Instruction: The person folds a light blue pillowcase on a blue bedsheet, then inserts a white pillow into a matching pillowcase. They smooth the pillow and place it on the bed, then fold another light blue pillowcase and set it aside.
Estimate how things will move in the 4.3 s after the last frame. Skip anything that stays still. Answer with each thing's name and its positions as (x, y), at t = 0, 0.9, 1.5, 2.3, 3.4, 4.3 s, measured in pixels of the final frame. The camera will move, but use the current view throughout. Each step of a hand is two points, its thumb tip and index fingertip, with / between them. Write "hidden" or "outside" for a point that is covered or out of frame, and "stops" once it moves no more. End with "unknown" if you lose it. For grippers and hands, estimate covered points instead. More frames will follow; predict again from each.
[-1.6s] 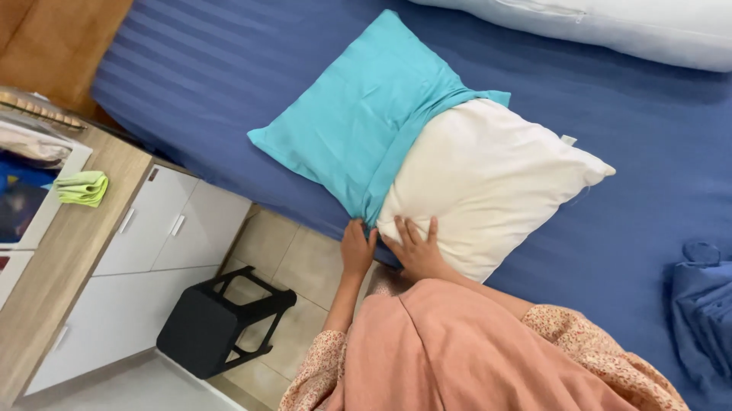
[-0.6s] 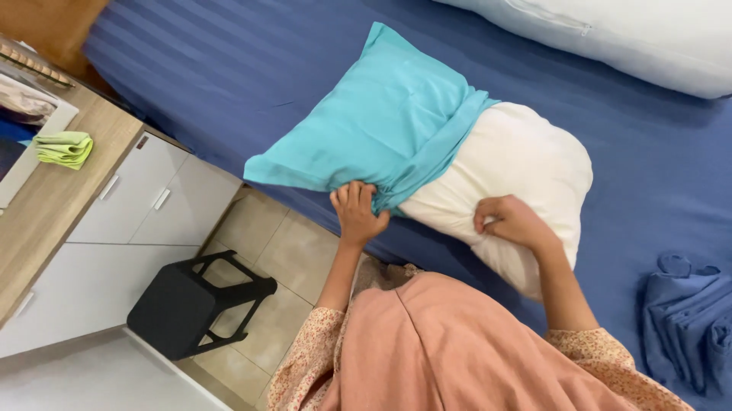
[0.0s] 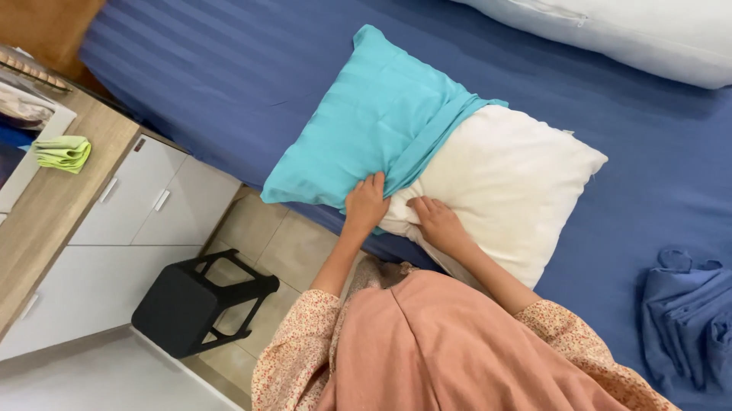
light blue pillowcase: (375, 123) (358, 132) (371, 141) (373, 125) (388, 107) (390, 119)
white pillow: (494, 185) (469, 208) (484, 210) (501, 205) (523, 170) (519, 164)
left hand: (388, 196)/(381, 178) (390, 149)/(388, 134) (468, 127)/(484, 122) (472, 110)/(470, 111) (389, 158)/(401, 137) (409, 201)/(414, 186)
right hand: (415, 222)/(410, 205) (484, 127)/(496, 127) (488, 137)/(499, 148) (500, 146)/(517, 164) (569, 94)/(589, 116) (449, 204)/(442, 189)

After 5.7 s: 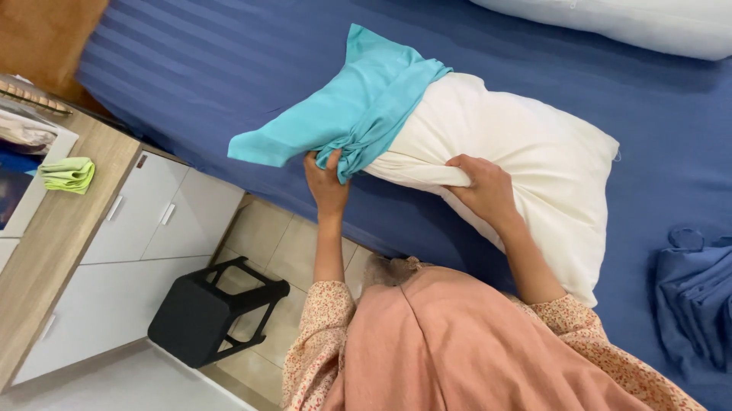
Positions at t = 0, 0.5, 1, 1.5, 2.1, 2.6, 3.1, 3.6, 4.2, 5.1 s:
light blue pillowcase: (355, 108) (358, 131) (370, 147) (364, 126) (366, 117) (360, 113) (348, 136) (366, 107) (364, 111) (364, 140)
white pillow: (501, 166) (495, 180) (498, 189) (487, 193) (508, 193) (513, 187) (517, 186) (522, 152) (512, 167) (517, 176)
left hand: (344, 166)/(335, 150) (373, 204)/(344, 176) (360, 223)/(342, 198) (352, 176)/(343, 153) (448, 118)/(455, 98) (409, 81)/(410, 79) (393, 74)/(398, 64) (401, 150)/(401, 123) (358, 152)/(359, 130) (384, 220)/(361, 207)
right hand: (443, 183)/(451, 166) (428, 227)/(423, 213) (451, 235)/(448, 226) (444, 107)/(459, 100) (449, 131)/(467, 132) (455, 138)/(474, 143) (471, 133)/(488, 142) (488, 75)/(504, 76) (419, 217)/(418, 185) (429, 215)/(432, 201)

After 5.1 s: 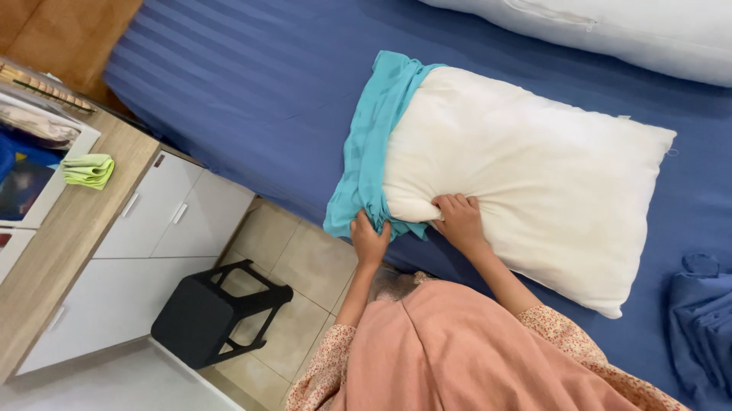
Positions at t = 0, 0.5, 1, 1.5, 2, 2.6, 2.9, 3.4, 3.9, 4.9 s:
light blue pillowcase: (372, 143) (376, 132) (371, 132) (367, 131) (374, 131) (363, 143) (367, 138) (375, 124) (400, 83) (402, 143)
white pillow: (520, 180) (514, 182) (516, 184) (508, 184) (515, 179) (515, 192) (511, 188) (509, 199) (518, 190) (501, 167)
left hand: (388, 221)/(366, 208) (360, 209)/(347, 199) (366, 212)/(342, 200) (350, 206)/(349, 188) (358, 213)/(354, 198) (324, 197)/(309, 193) (345, 173)/(326, 157) (373, 171)/(368, 157) (390, 97)/(390, 86) (371, 172)/(352, 164)
right hand: (432, 217)/(436, 203) (432, 219)/(441, 205) (414, 232)/(427, 211) (404, 229)/(411, 200) (425, 213)/(424, 198) (442, 243)/(443, 228) (441, 202)/(443, 191) (455, 129)/(474, 123) (448, 153)/(468, 148) (601, 194)/(653, 192)

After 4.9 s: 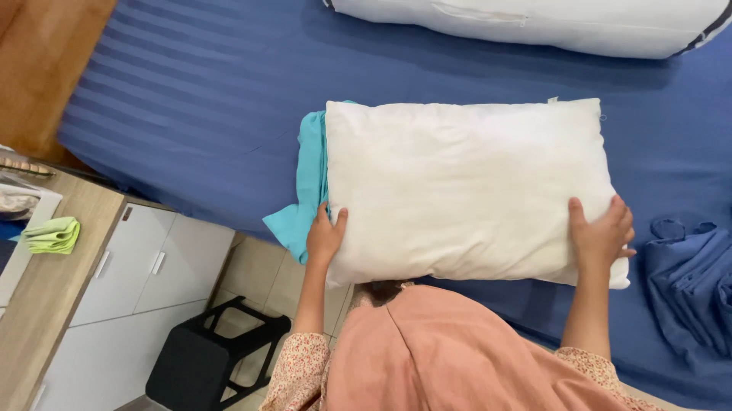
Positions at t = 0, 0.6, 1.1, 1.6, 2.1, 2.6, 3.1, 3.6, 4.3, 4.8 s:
light blue pillowcase: (309, 177) (309, 177) (309, 177) (309, 177) (309, 177) (359, 151) (336, 165) (386, 166) (389, 161) (398, 158)
white pillow: (467, 192) (462, 190) (587, 38) outside outside outside hidden hidden hidden hidden
left hand: (343, 209)/(324, 203) (332, 180)/(325, 182) (377, 49)/(376, 43) outside (469, 193)/(470, 167) (345, 192)/(313, 174) (336, 242)/(328, 205) (359, 243)/(329, 215) (251, 197)/(245, 193) (311, 209)/(299, 181)
right hand: (567, 202)/(616, 193) (587, 209)/(590, 208) outside outside (601, 48)/(645, 17) (421, 183)/(426, 157) (370, 198)/(377, 172) (538, 172)/(555, 154) (562, 178)/(568, 180) (506, 207)/(511, 186)

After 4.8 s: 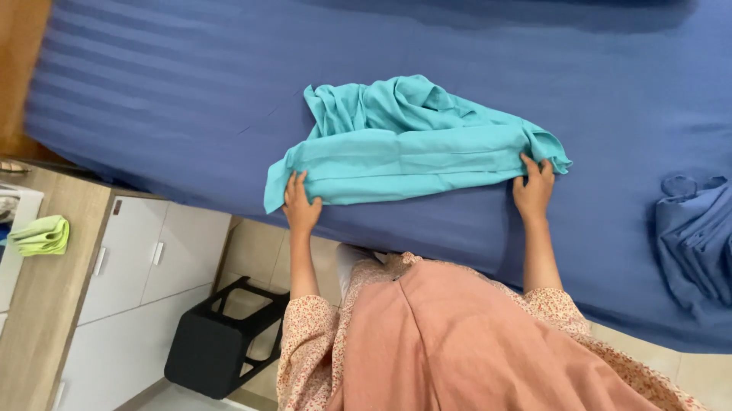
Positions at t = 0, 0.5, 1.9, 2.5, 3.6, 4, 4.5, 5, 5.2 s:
light blue pillowcase: (412, 143) (394, 139) (390, 103) (407, 133) (423, 109) (437, 118) (450, 107) (450, 95) (446, 81)
left hand: (318, 199)/(302, 171) (232, 169)/(235, 156) (242, 189)/(249, 180) (388, 178)/(394, 145) (425, 192)/(442, 167) (391, 88)/(395, 69) (334, 29)/(328, 23) (357, 125)/(347, 100) (360, 144)/(351, 117)
right hand: (520, 175)/(524, 153) (573, 177)/(575, 179) (574, 226)/(579, 220) (568, 248)/(577, 255) (581, 113)/(600, 106) (569, 61)/(573, 70) (606, 33)/(614, 34) (562, 160)/(587, 159) (555, 193)/(576, 199)

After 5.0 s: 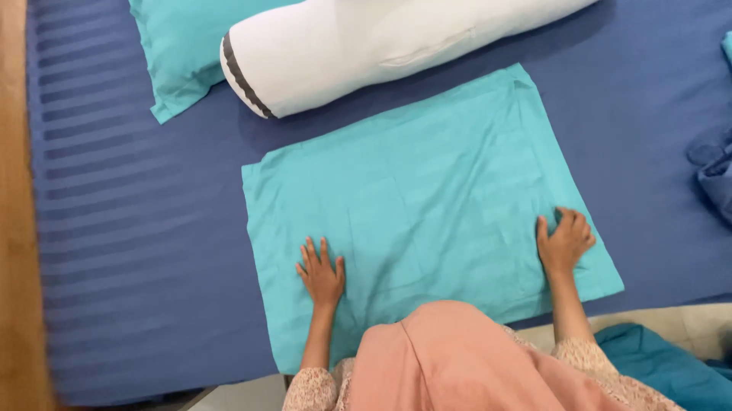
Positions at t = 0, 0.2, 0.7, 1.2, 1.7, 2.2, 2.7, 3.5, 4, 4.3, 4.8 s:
light blue pillowcase: (417, 215) (408, 201) (400, 217) (404, 231) (318, 258) (319, 261) (321, 260) (338, 368) (369, 291) (327, 226) (357, 250)
left hand: (341, 259)/(322, 240) (351, 276)/(332, 254) (305, 320)/(278, 310) (293, 357)/(285, 362) (277, 371)/(277, 368) (272, 367)/(281, 368) (270, 367)/(271, 374) outside (282, 276)/(285, 275) (158, 200)/(164, 200) (289, 352)/(288, 346)
right hand: (539, 218)/(561, 210) (548, 249)/(569, 247) (578, 261)/(607, 268) (522, 250)/(536, 241) (295, 366)/(285, 356) (297, 380)/(286, 385) (404, 341)/(384, 326) (497, 363)/(497, 350) (460, 246)/(452, 244) unknown

